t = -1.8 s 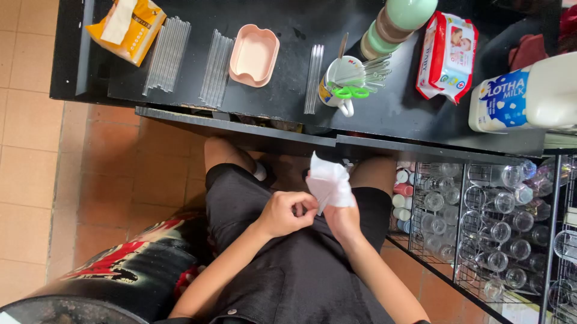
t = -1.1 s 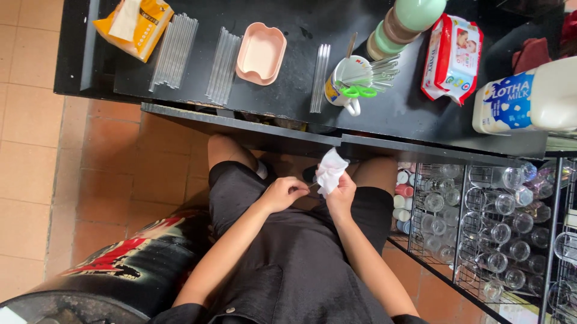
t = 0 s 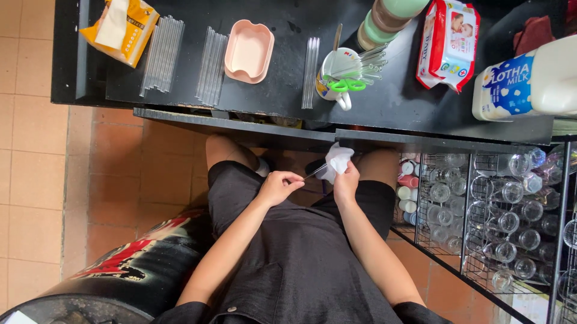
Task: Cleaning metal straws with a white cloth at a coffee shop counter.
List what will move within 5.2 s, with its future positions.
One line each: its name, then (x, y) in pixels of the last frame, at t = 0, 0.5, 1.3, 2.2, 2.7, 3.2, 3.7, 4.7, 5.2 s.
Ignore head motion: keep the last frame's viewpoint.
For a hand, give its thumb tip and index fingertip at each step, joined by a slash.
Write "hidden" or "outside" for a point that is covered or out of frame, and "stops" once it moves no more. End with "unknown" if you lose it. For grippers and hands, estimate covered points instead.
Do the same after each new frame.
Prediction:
white cloth: (336, 162) (312, 172) (316, 171) (312, 173) (309, 175) (303, 181) stops
metal straw: (318, 170) (315, 165) (319, 165) (317, 162) (301, 163) (294, 171) (300, 172) stops
left hand: (302, 184)/(302, 180) (301, 183)/(302, 179) (303, 183)/(303, 178) (305, 185)/(303, 179) (297, 168)/(298, 158) (284, 164)/(281, 160) (296, 171)/(299, 164) stops
right hand: (335, 160)/(334, 156) (307, 173)/(305, 167) (313, 170)/(310, 167) (310, 176)/(307, 171) (308, 177)/(304, 170) (302, 184)/(297, 177) stops

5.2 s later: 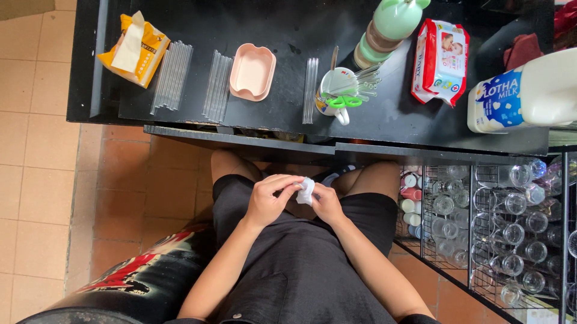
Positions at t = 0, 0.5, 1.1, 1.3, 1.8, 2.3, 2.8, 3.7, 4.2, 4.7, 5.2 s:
white cloth: (306, 191) (307, 188) (306, 192) (316, 187) (321, 187) (356, 176) (326, 185) (308, 209) (321, 207) (328, 199) (328, 198)
metal straw: (300, 185) (301, 186) (289, 183) (292, 184) (329, 189) (331, 192) (331, 186) (236, 144) (199, 64) (190, 70) (196, 73)
metal straw: (307, 91) (307, 91) (307, 91) (307, 91) (307, 91) (307, 91) (307, 91) (307, 91) (307, 91) (307, 91) (303, 79)
left hand: (297, 185)/(301, 178) (299, 189)/(304, 181) (279, 175)/(269, 183) (276, 177)/(271, 190) (304, 192)/(306, 201) (313, 202)/(313, 206) (311, 200)/(313, 202) (227, 124)/(229, 124) (207, 56)/(197, 56) (201, 53)/(198, 57) (303, 95)/(294, 98)
right hand: (303, 194)/(301, 187) (307, 192)/(304, 184) (304, 194)/(303, 188) (320, 184)/(314, 179) (331, 184)/(315, 173) (362, 173)/(354, 166) (328, 190)/(324, 189) (307, 209)/(302, 207) (324, 197)/(311, 194) (332, 193)/(319, 187) (334, 190)/(321, 184)

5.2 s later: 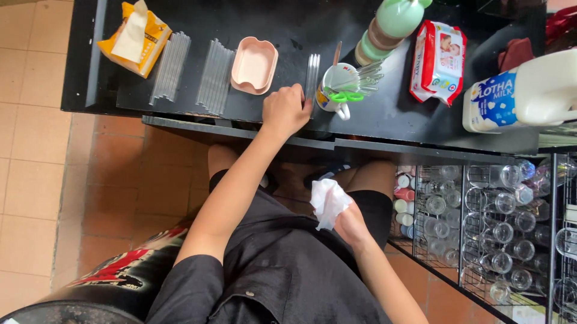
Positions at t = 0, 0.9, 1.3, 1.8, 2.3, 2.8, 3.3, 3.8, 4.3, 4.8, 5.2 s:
white cloth: (329, 202) (331, 197) (326, 195) (334, 184) (337, 183) (323, 186) (329, 183) (344, 182) stops
metal straw: (308, 84) (282, 127) (324, 192) (320, 196) (319, 193) (315, 190) (316, 189) (320, 185) stops
left hand: (308, 100)/(299, 102) (281, 147)/(275, 151) (315, 214)/(311, 213) (309, 196)/(310, 198) (307, 195)/(308, 195) (306, 196)/(307, 196) (305, 197)/(306, 193) (303, 189)/(306, 195) (301, 187)/(304, 195) stops
right hand: (335, 194)/(321, 188) (342, 187)/(323, 183) (325, 191)/(311, 185) (334, 179)/(326, 175) (331, 180)/(331, 173) (317, 184)/(313, 180) (324, 183)/(323, 175) (339, 175)/(341, 173) (331, 180)/(332, 172) (340, 177)/(342, 169) (338, 177)/(339, 168)

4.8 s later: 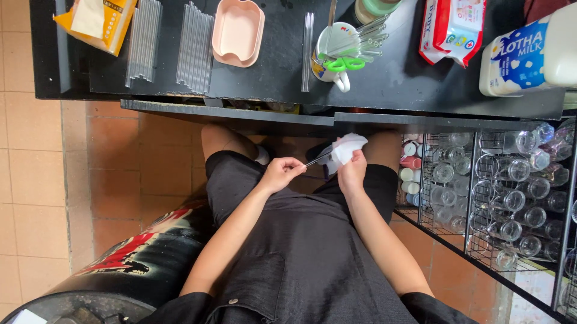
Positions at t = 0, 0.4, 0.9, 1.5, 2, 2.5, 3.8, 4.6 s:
white cloth: (345, 150) (343, 149) (336, 152) (318, 158) (307, 164) (305, 165) (309, 163) (308, 168)
metal straw: (321, 157) (318, 155) (319, 156) (323, 151) (299, 157) (291, 156) stops
left hand: (303, 167)/(305, 168) (300, 165)/(301, 165) (303, 166)/(305, 168) (305, 168)/(306, 173) (293, 153)/(295, 142) (281, 148)/(278, 144) (273, 142)/(274, 137) (273, 143)/(274, 136)
right hand: (341, 148)/(344, 139) (339, 148)/(340, 138) (330, 149)/(330, 141) (312, 163)/(308, 157) (307, 167)/(301, 160) (307, 167)/(304, 166) (309, 167)/(303, 162) (309, 167)/(302, 167)

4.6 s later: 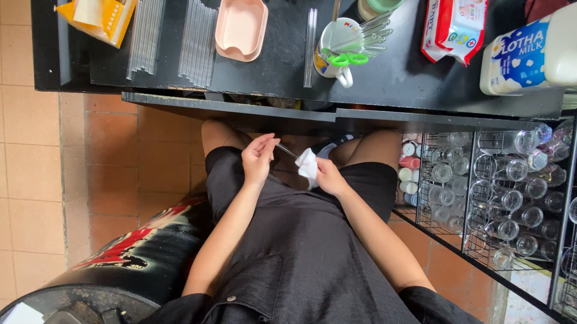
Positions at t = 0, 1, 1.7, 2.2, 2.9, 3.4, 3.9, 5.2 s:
white cloth: (307, 167) (306, 164) (306, 165) (316, 165) (358, 156) (327, 167) (365, 151) (326, 170)
metal straw: (288, 152) (288, 152) (288, 153) (279, 146) (328, 168) (338, 159) (325, 165) (322, 168)
left hand: (273, 141)/(273, 134) (273, 142)/(273, 136) (275, 144)/(273, 139) (247, 144)/(245, 148) (310, 181)/(304, 179) (309, 176)/(304, 173) (305, 174)/(300, 174) (306, 180)/(307, 173)
right hand: (308, 166)/(302, 166) (306, 167)/(304, 167) (304, 167)/(299, 166) (322, 155)/(308, 148) (356, 155)/(352, 147) (319, 168)/(311, 158) (354, 154)/(352, 136) (314, 177)/(311, 169)

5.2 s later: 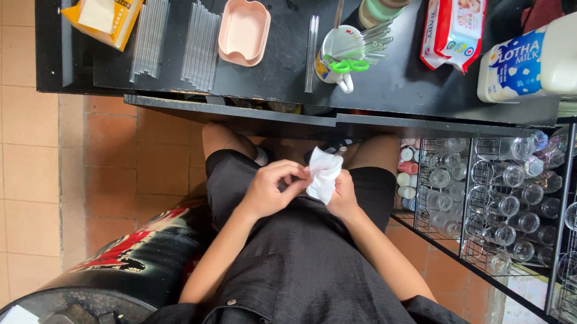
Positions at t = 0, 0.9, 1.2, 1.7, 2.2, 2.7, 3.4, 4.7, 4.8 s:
white cloth: (324, 174) (316, 179) (328, 172) (325, 170) (325, 169) (325, 170) (324, 168) (331, 160) (334, 159)
metal straw: (320, 171) (174, 72) (163, 36) (178, 42) (172, 41) hidden hidden hidden hidden
metal straw: (309, 54) (309, 54) (309, 54) (309, 54) (309, 54) (299, 44) (308, 165) (318, 168) (319, 168)
left hand: (304, 184)/(305, 176) (176, 61)/(181, 56) (166, 28)/(162, 15) (180, 25)/(169, 10) (300, 77)/(291, 77) (298, 71)/(285, 69) (302, 190)/(299, 188) (306, 172)/(307, 174) (308, 174)/(309, 176)
right hand: (312, 180)/(309, 173) (313, 173)/(298, 169) (331, 158)/(316, 153) (325, 162)/(312, 154) (330, 159)/(315, 149) (331, 159)/(314, 149) (337, 152)/(308, 145) (330, 151)/(309, 148) (337, 150)/(314, 145)

